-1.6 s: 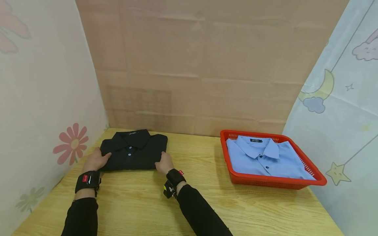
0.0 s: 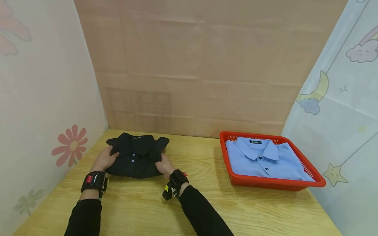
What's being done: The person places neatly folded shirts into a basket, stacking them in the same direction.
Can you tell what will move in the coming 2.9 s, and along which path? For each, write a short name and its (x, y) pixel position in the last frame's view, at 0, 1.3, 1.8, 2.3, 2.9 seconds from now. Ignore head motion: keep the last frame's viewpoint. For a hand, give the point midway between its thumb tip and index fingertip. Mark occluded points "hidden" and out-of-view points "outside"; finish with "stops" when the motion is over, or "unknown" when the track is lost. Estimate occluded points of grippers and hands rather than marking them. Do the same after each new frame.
folded black collared shirt: (137, 157) (154, 151) (163, 150) (171, 151) (184, 152)
left hand: (114, 150) (134, 141) (144, 140) (153, 141) (168, 142)
right hand: (158, 159) (174, 150) (183, 151) (192, 153) (205, 155)

